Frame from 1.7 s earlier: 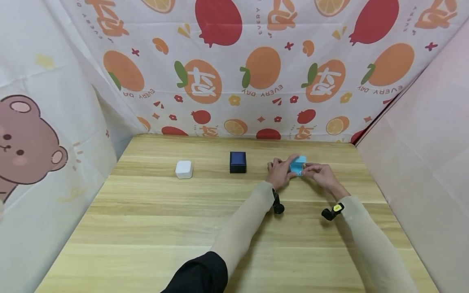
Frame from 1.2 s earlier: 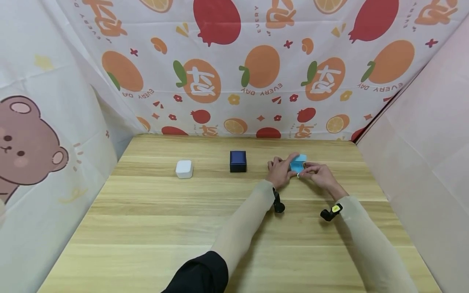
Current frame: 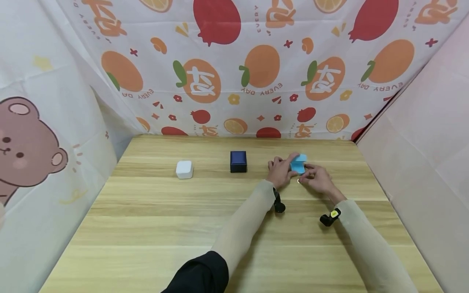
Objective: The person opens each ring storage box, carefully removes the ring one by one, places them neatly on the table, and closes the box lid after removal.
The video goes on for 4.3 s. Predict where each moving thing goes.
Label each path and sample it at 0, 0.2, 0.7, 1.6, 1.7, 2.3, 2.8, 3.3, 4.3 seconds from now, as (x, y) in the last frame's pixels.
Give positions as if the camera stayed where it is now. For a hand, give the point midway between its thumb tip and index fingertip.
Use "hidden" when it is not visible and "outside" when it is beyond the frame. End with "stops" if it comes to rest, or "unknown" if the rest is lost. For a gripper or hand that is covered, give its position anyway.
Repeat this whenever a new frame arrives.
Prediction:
left hand: (287, 163) (287, 163) (287, 163) (285, 162) (285, 162) (284, 163) (281, 163) (276, 164) (271, 154)
right hand: (289, 181) (290, 180) (290, 181) (290, 180) (291, 179) (293, 172) (293, 169) (296, 164) (304, 141)

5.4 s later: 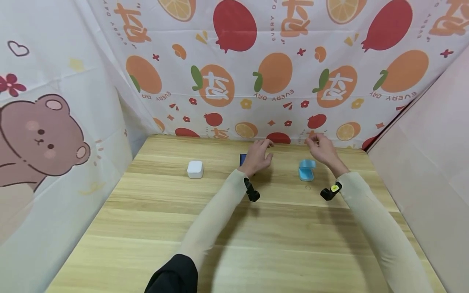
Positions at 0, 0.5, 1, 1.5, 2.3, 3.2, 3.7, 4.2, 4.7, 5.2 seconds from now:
left hand: (261, 150) (254, 146) (247, 147) (237, 146) (226, 148) (225, 159) (228, 162) stops
right hand: (295, 140) (287, 141) (282, 142) (274, 144) (262, 146) (248, 154) (244, 158) (241, 160) stops

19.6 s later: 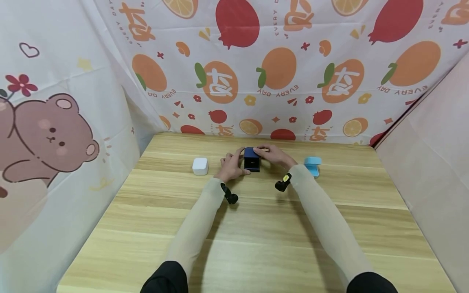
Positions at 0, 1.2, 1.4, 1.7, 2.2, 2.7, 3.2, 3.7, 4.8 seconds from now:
right hand: (242, 149) (245, 142) (245, 142) (245, 144) (245, 149) (245, 155) (246, 161) stops

